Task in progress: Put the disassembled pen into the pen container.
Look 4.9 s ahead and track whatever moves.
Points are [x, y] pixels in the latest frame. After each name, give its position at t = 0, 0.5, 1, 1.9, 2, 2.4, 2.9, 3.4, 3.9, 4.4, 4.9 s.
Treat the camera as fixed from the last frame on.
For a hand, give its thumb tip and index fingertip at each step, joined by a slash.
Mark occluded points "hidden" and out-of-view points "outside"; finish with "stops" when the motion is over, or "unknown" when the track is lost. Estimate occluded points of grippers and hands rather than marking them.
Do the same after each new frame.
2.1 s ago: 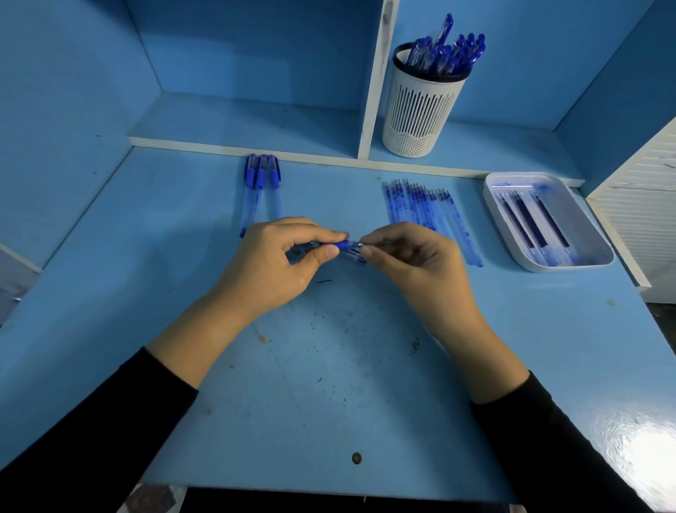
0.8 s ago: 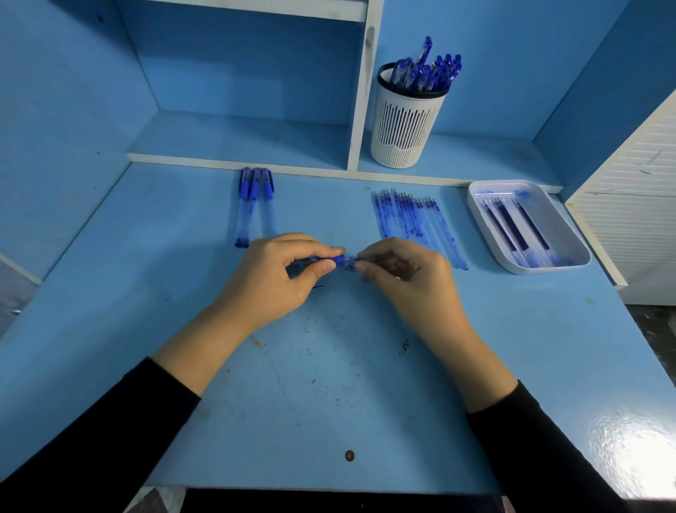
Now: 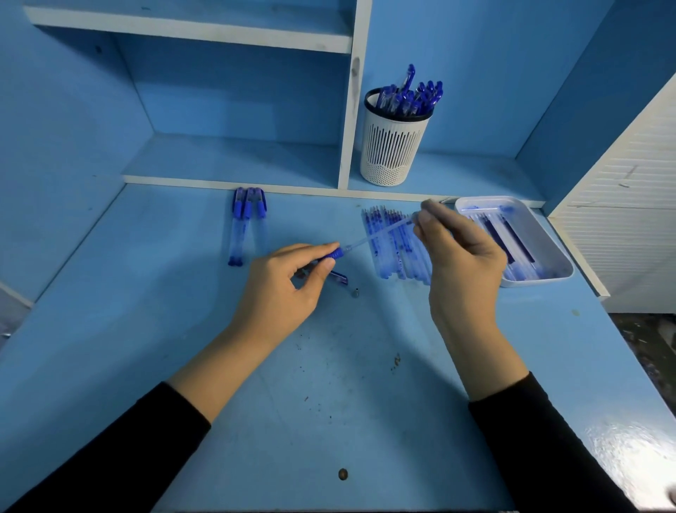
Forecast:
clear pen barrel with blue grip: [306, 269] [312, 236] [317, 231] [337, 223] [344, 222] [346, 229] [345, 230] [347, 229] [343, 228] [338, 235] [315, 244]
empty clear pen refill: [382, 232] [387, 209] [366, 228] [371, 235] stops
full dark blue pen refill: [487, 232] [487, 232] [487, 232] [487, 232] [487, 232] [490, 236] [473, 210] [435, 203] [432, 197] [397, 215] [365, 233]
left hand: [328, 259]/[334, 242] [327, 228]/[332, 211] [333, 221]/[339, 205] [357, 217]/[364, 203] [364, 217]/[371, 201] [366, 224]/[372, 208] [368, 223]/[373, 207] [369, 222]/[372, 207] [363, 220]/[367, 204] [361, 228]/[363, 214] [339, 241]/[341, 228]
right hand: [423, 220]/[428, 207] [410, 187]/[411, 176] [364, 222]/[357, 212] [485, 219]/[473, 215] [505, 229]/[495, 231] [487, 244]/[478, 240] [467, 208]/[467, 195] [442, 208]/[451, 206] [433, 209]/[441, 206] [413, 223]/[409, 214] [375, 245]/[376, 234]

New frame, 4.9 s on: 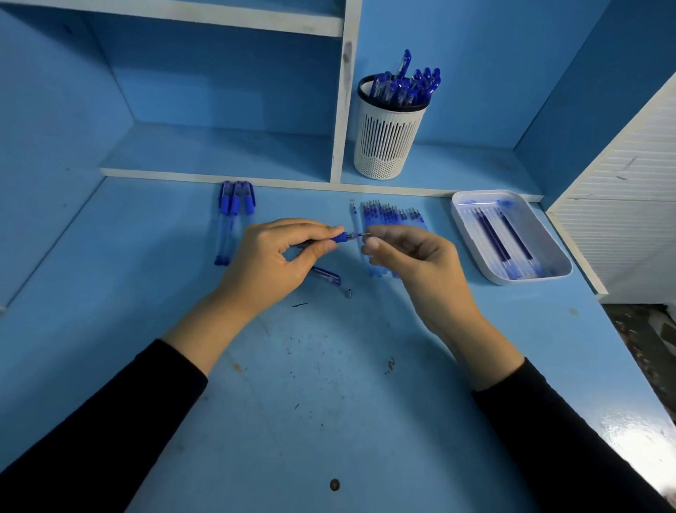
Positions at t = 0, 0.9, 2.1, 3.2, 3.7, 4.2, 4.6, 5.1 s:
clear pen barrel with blue grip: [305, 243] [289, 260] [293, 264] [295, 267] [277, 259] [256, 259] [265, 264] [278, 271]
blue pen cap: [327, 276] [327, 276] [327, 276] [327, 276] [327, 276] [322, 275] [339, 264] [329, 269]
small metal pen tip cone: [349, 292] [351, 254] [347, 264] [344, 267] [330, 255] [311, 251] [319, 261] hidden
left hand: [331, 240]/[333, 226] [315, 257]/[321, 245] [323, 265]/[328, 252] [322, 268]/[326, 255] [306, 261]/[311, 247] [288, 259]/[295, 245] [296, 266]/[303, 253] [308, 267]/[317, 259]
right hand: [368, 244]/[369, 233] [359, 262]/[358, 254] [349, 271]/[349, 257] [350, 273]/[350, 263] [338, 273]/[340, 261] [339, 275]/[331, 269] [357, 259]/[347, 254] [345, 268]/[340, 259]

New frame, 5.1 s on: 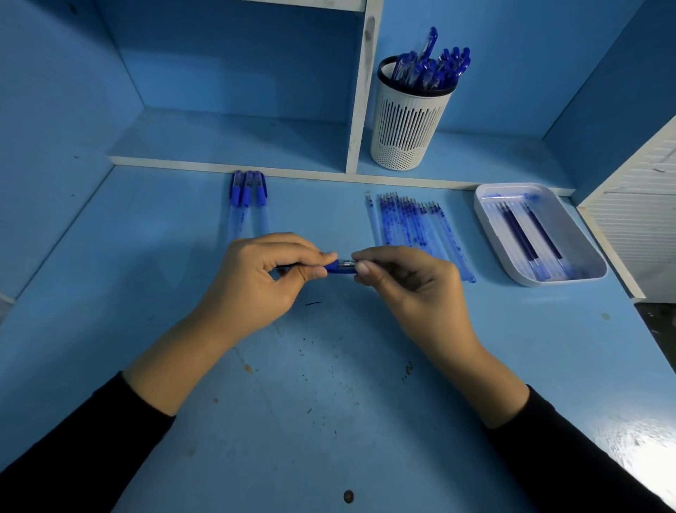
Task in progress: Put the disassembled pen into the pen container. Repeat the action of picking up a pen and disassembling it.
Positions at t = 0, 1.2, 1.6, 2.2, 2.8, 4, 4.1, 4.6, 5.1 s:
clear pen barrel with blue grip: [290, 268] [555, 105] [473, 13] [425, 67] hidden hidden hidden hidden hidden
blue pen cap: [345, 267] [658, 97] outside [452, 51] hidden hidden hidden hidden hidden
clear pen barrel with blue grip: [262, 212] [262, 212] [262, 212] [262, 212] [262, 212] [289, 213] [288, 215] [286, 223] [312, 273]
blue pen cap: [261, 183] [261, 183] [261, 183] [261, 183] [261, 183] [271, 168] [268, 164] [295, 166] [352, 251]
left hand: [323, 264]/[332, 255] [342, 210]/[337, 185] [343, 210]/[337, 184] [347, 205]/[340, 176] [239, 216]/[235, 186] [243, 195]/[249, 169] [255, 197]/[258, 168] [290, 213]/[278, 167] [331, 274]/[343, 248]
right hand: [362, 266]/[357, 256] [638, 101]/outside outside [447, 69]/[439, 58] [288, 228]/[282, 211] [303, 232]/[301, 212] [304, 239]/[303, 218] [328, 241]/[328, 212] [360, 253]/[366, 241]

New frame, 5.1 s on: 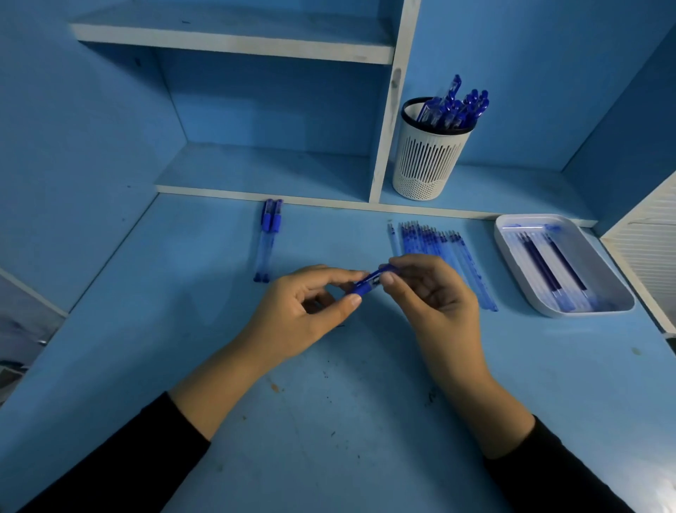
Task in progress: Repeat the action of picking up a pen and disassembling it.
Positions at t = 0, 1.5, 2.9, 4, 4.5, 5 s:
clear pen barrel with blue grip: [340, 297] [317, 286] [324, 300] [325, 302] [323, 298] [329, 305]
blue pen cap: [376, 277] [375, 300] hidden hidden [375, 301] [375, 301]
small metal pen tip cone: hidden [372, 276] [374, 295] [381, 297] [401, 290] [403, 312]
empty clear pen refill: hidden hidden hidden hidden [391, 304] [399, 316]
left hand: [356, 299]/[368, 274] [345, 285]/[356, 268] [357, 296]/[365, 285] [356, 301]/[367, 289] [352, 298]/[362, 285] [358, 303]/[368, 292]
right hand: [385, 279]/[391, 268] [376, 310]/[381, 301] [376, 298]/[379, 292] [376, 307]/[378, 293] [403, 294]/[399, 284] [408, 317]/[401, 310]

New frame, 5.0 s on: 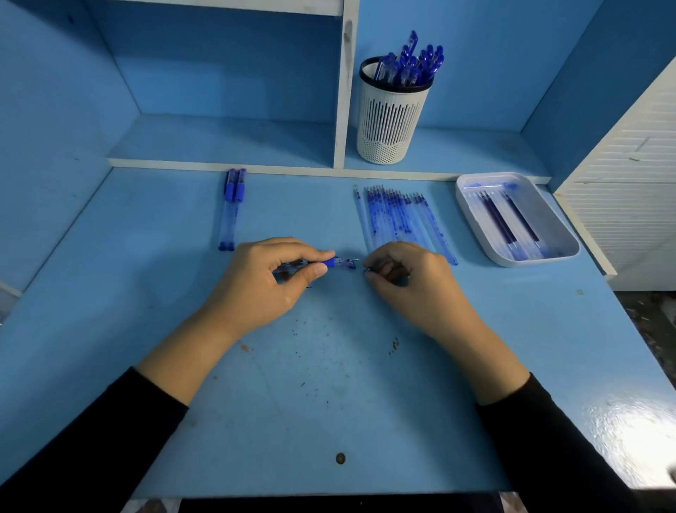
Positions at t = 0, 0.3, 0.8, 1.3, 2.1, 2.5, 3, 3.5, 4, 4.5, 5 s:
clear pen barrel with blue grip: [294, 265] [293, 266] [293, 263] [299, 255] [296, 214] [294, 215] [297, 221] [331, 214] [332, 222] stops
empty clear pen refill: [351, 259] [353, 261] [352, 254] [372, 224] [351, 209] [355, 211] [349, 219] stops
full dark blue pen refill: [500, 218] [500, 218] [500, 218] [500, 218] [500, 218] [500, 218] [500, 218] [500, 218] [500, 218] [464, 196] [416, 195]
left hand: [323, 263]/[332, 251] [323, 264]/[331, 253] [321, 260]/[327, 250] [322, 247]/[328, 231] [313, 206]/[318, 187] [312, 208]/[317, 189] [316, 214]/[323, 195] [354, 207]/[360, 188] [351, 216]/[359, 196] stops
right hand: [373, 274]/[366, 268] [372, 276]/[367, 266] [370, 252]/[372, 252] [404, 209]/[406, 194] [354, 192]/[346, 181] [356, 197]/[350, 191] [376, 190]/[371, 190] [521, 213]/[510, 204] [515, 221]/[499, 215] [465, 202]/[457, 183] [427, 197]/[437, 192]

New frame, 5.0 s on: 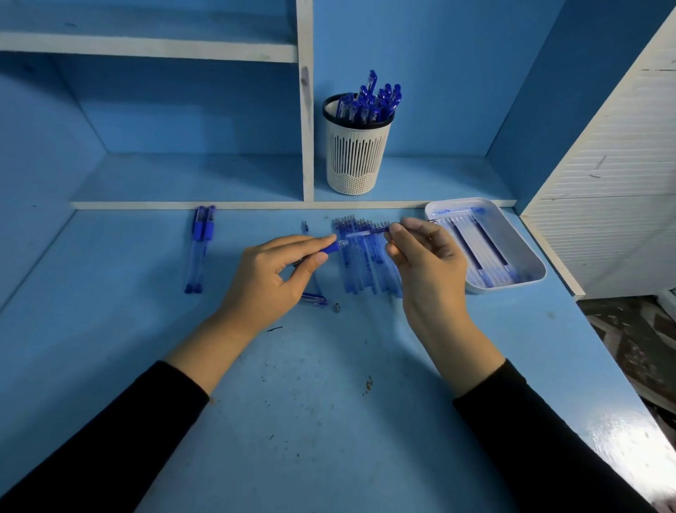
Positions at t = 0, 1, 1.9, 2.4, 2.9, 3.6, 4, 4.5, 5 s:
clear pen barrel with blue grip: [300, 261] [297, 262] [281, 277] [260, 277] [260, 283] [273, 295] [271, 296] [273, 297] [276, 299]
small metal pen tip cone: [336, 307] [336, 307] [336, 307] [336, 307] [337, 271] [322, 288] stops
full dark blue pen refill: [381, 230] [376, 229] [329, 263] [314, 262] [315, 272] hidden hidden hidden hidden
left hand: [320, 252]/[325, 232] [318, 253]/[323, 233] [306, 270]/[311, 253] [282, 271]/[289, 259] [285, 279]/[291, 267] [297, 291]/[305, 280] stops
right hand: [394, 230]/[402, 225] [388, 230]/[396, 225] [341, 264]/[338, 258] [337, 310]/[336, 296] [341, 280]/[344, 271] [332, 290]/[332, 290] [330, 292]/[327, 284] [321, 298]/[323, 291] [325, 292]/[325, 291]

